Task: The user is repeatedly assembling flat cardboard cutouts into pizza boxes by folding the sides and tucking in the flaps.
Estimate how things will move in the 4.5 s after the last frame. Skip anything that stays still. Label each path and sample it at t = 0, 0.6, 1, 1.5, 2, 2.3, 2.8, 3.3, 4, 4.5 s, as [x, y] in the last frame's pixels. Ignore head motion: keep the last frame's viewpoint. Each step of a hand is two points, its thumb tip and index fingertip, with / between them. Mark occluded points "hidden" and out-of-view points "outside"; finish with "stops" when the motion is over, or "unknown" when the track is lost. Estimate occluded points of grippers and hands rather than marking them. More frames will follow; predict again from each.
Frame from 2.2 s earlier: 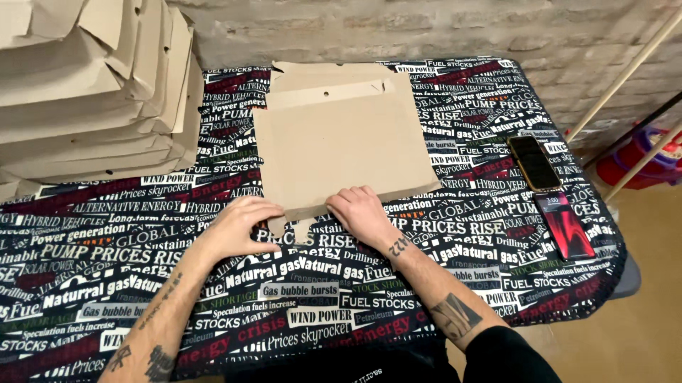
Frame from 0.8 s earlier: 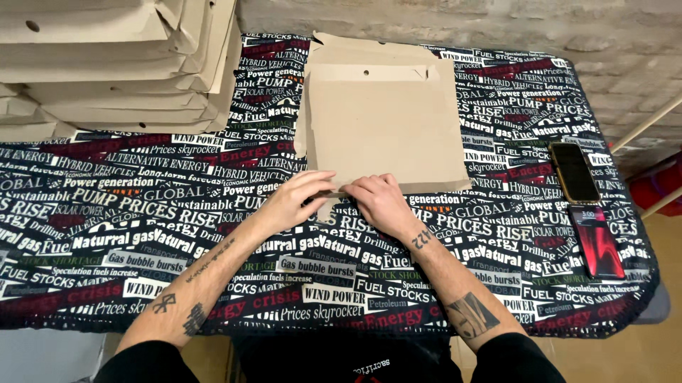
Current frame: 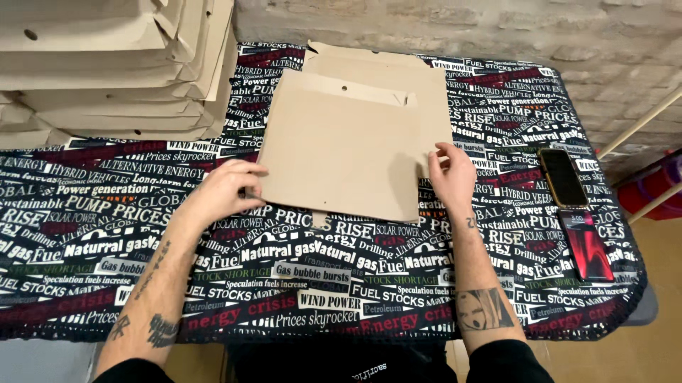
cardboard pizza box lid: [343, 146] [322, 236] [318, 233] [318, 233] [317, 231] [318, 231] [318, 228] [321, 178] [330, 143] [355, 137]
left hand: [255, 203]/[251, 195] [222, 309]/[209, 308] [221, 309]/[211, 310] [222, 306]/[209, 309] [226, 302]/[213, 302] [225, 302]/[211, 303] [226, 299]/[215, 300] [233, 229]/[227, 223] [342, 243]/[332, 246] [338, 234]/[335, 235]
right hand: [431, 156]/[435, 148] [418, 169]/[418, 168] [409, 168]/[406, 156] [405, 170]/[399, 162] [403, 172]/[398, 158] [408, 170]/[398, 163] [403, 171]/[392, 163] [421, 160]/[418, 151] [367, 218]/[364, 214] [368, 211]/[367, 209]

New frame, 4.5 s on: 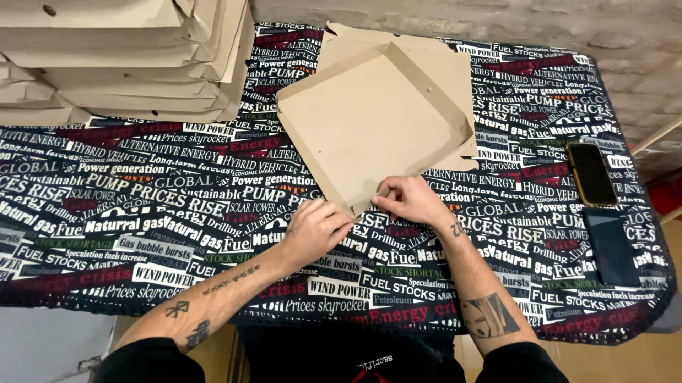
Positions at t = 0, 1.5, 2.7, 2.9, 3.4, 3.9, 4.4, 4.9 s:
cardboard pizza box lid: [371, 126] [362, 155] [348, 243] [339, 195] [292, 87] [320, 85] [356, 82] [356, 82]
cardboard pizza box base: [445, 72] [406, 73] [433, 74] [493, 43] [427, 48] [366, 102] [327, 197] [323, 200]
left hand: [349, 224]/[346, 225] [278, 219]/[275, 219] [254, 294]/[248, 291] [257, 254]/[251, 252] [297, 141]/[291, 127] [291, 214]/[294, 199] [274, 268]/[267, 269] [268, 272]/[264, 260]
right hand: [380, 202]/[380, 199] [463, 155]/[481, 149] [487, 148]/[491, 136] [519, 142]/[525, 138] [499, 141]/[505, 143] [470, 174]/[471, 174] [436, 241]/[448, 236] [316, 279]/[312, 276]

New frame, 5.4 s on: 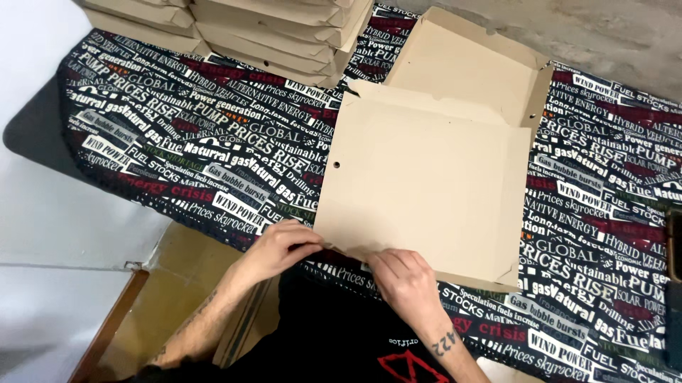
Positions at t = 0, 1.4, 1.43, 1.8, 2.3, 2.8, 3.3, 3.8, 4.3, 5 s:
cardboard pizza box base: [423, 183] [418, 182] [417, 181] [423, 182] [430, 175] [427, 171] [416, 172] [432, 188] [449, 226] [480, 230]
left hand: [320, 247]/[327, 241] [316, 241]/[317, 227] [322, 243]/[323, 228] [444, 312]/[438, 303] [455, 293]/[431, 304] [449, 280]/[433, 290] [441, 297]/[436, 285] [435, 315]/[422, 277] [344, 285]/[350, 260] [381, 119]/[382, 116]
right hand: [366, 264]/[366, 258] [482, 277]/[484, 264] [491, 282]/[493, 268] [472, 304]/[472, 279] [466, 281]/[460, 276] [459, 276]/[452, 275] [451, 293]/[447, 296] [476, 301]/[477, 301] [518, 321]/[509, 324] [539, 197]/[545, 192]

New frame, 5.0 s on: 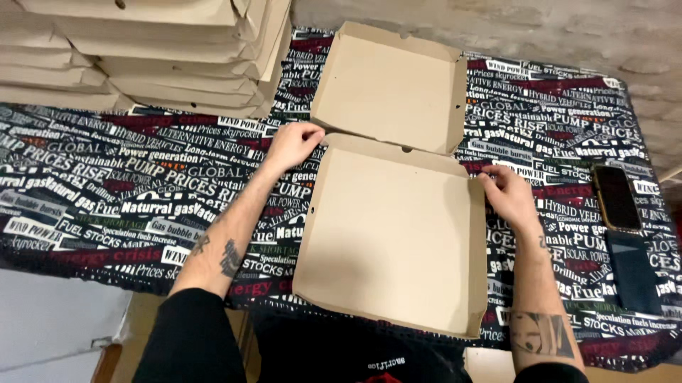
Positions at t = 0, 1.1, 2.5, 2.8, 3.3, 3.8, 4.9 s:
cardboard pizza box lid: [392, 88] [392, 88] [420, 162] [408, 199] [394, 223] [386, 265] [375, 265]
cardboard pizza box base: [392, 236] [376, 228] [414, 267] [414, 267] [414, 267] [414, 267] hidden
left hand: [320, 139]/[321, 135] [330, 151]/[325, 145] [348, 111]/[350, 90] [336, 135]/[349, 123] [324, 165]/[329, 142] [312, 209]/[321, 185] [281, 338]/[274, 332]
right hand: [480, 180]/[484, 174] [474, 183]/[478, 175] [502, 161]/[510, 154] [494, 188]/[490, 170] [478, 216]/[480, 186] [471, 251]/[469, 222] [465, 337]/[460, 338]

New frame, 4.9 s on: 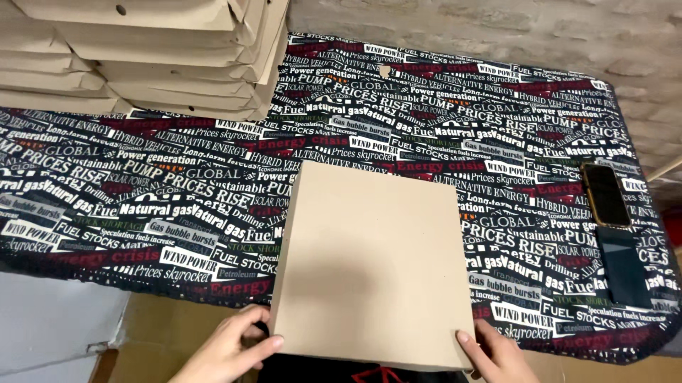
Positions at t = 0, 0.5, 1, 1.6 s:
cardboard pizza box lid: [373, 264] [374, 270] [370, 266] [379, 220]
left hand: [280, 337]/[273, 332] [277, 352]/[279, 350] [276, 348]/[277, 341] [295, 276]/[283, 232]
right hand: [462, 334]/[457, 336] [465, 356]/[452, 342] [462, 362]/[459, 343] [467, 298]/[478, 262]

